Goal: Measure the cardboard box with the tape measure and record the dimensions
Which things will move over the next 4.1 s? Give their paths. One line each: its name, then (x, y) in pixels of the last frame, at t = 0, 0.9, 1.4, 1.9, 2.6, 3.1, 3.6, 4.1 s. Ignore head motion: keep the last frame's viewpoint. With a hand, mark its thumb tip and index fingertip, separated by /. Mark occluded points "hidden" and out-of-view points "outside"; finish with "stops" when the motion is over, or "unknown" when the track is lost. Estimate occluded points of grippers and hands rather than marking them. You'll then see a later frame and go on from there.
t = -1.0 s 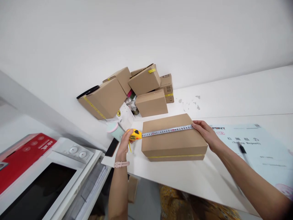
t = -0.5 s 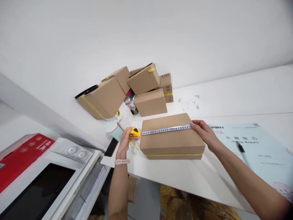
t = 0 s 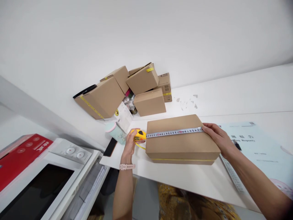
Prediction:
yellow tape measure: (140, 136) (208, 207) (218, 218) outside (142, 175) (144, 162) (149, 162) (187, 157)
flat cardboard box with yellow tape: (181, 139) (178, 143) (178, 143) (178, 143) (177, 140) (188, 149) (190, 143) (179, 138)
left hand: (137, 130)/(139, 130) outside/(212, 193) outside/(223, 205) outside/(227, 206) (138, 178)/(137, 158) (136, 164)/(141, 146) (143, 163)/(145, 146) (200, 175)/(176, 125)
right hand: (201, 125)/(200, 127) (172, 115)/(175, 118) (172, 117)/(178, 122) (175, 109)/(175, 114) (219, 144)/(209, 144) (217, 142)/(217, 128) (206, 129)/(208, 124) (195, 137)/(189, 133)

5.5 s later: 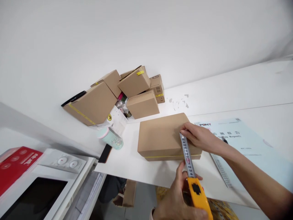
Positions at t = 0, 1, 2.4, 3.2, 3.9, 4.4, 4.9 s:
yellow tape measure: (198, 197) (180, 184) (172, 168) (191, 146) (212, 207) (203, 201) (168, 203)
flat cardboard box with yellow tape: (168, 137) (162, 134) (183, 131) (181, 138) (179, 133) (179, 133) (178, 148)
left hand: outside/(186, 160) (186, 202)/(179, 167) (160, 154)/(181, 156) (183, 130)/(196, 141) outside/(210, 184) (208, 217)/(202, 176) outside/(166, 175)
right hand: (181, 129)/(184, 134) (178, 134)/(177, 135) (192, 110)/(191, 112) (195, 118)/(178, 113) (193, 115)/(178, 112) (191, 113)/(177, 111) (200, 130)/(185, 120)

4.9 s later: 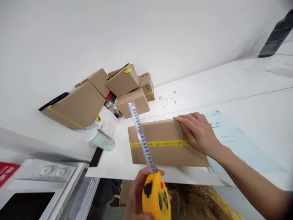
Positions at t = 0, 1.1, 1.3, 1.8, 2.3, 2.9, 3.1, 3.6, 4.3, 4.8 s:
yellow tape measure: (156, 197) (195, 204) (194, 198) (148, 138) (145, 138) stops
flat cardboard box with yellow tape: (166, 143) (153, 142) stops
black and clear pen: (214, 148) (214, 148) (214, 148) (213, 145) (228, 104) (208, 126) (215, 127) (216, 122) (217, 123) (220, 124)
light blue report booklet: (229, 144) (229, 144) (229, 144) (229, 144) (225, 146) (239, 159) (248, 169) (246, 158) stops
clear plastic ruler: (204, 158) (204, 158) (204, 158) (204, 158) (195, 132) (199, 146) (223, 185) (219, 180) (219, 180) hidden
left hand: (151, 218)/(154, 170) outside/(187, 171) outside/(178, 162) (151, 142)/(146, 126) (232, 178)/(221, 153) (258, 182)/(227, 156) (228, 155)/(209, 140) (224, 147)/(205, 134) (223, 150)/(208, 129) (222, 147)/(206, 128)
right hand: (184, 125)/(170, 116) (243, 158)/(238, 150) (211, 177)/(202, 170) (207, 141)/(210, 137) (219, 105)/(215, 103) (195, 119)/(195, 123) (201, 120)/(197, 122) (197, 123)/(199, 124) (196, 123)/(201, 127) (198, 124)/(203, 128)

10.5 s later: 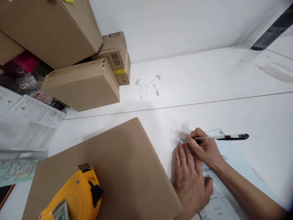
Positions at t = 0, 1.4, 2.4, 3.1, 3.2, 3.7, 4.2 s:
yellow tape measure: (72, 197) (72, 197) (83, 171) (83, 170) (82, 175) outside outside
black and clear pen: (216, 137) (227, 144) (193, 143) stops
left hand: (211, 176)/(194, 147) (212, 177)/(194, 151) (96, 214)/(71, 179) (100, 205)/(74, 179) (90, 213)/(63, 186) unknown
right hand: (185, 135)/(192, 142) (194, 130)/(195, 132) (201, 129)/(188, 123) (200, 129)/(190, 124) (201, 128)/(192, 123) unknown

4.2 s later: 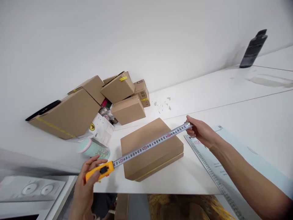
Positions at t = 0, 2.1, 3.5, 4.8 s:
yellow tape measure: (101, 171) (114, 162) (188, 190) outside
left hand: (99, 167)/(98, 158) (109, 159)/(112, 154) (184, 194)/(184, 171) outside/(104, 199)

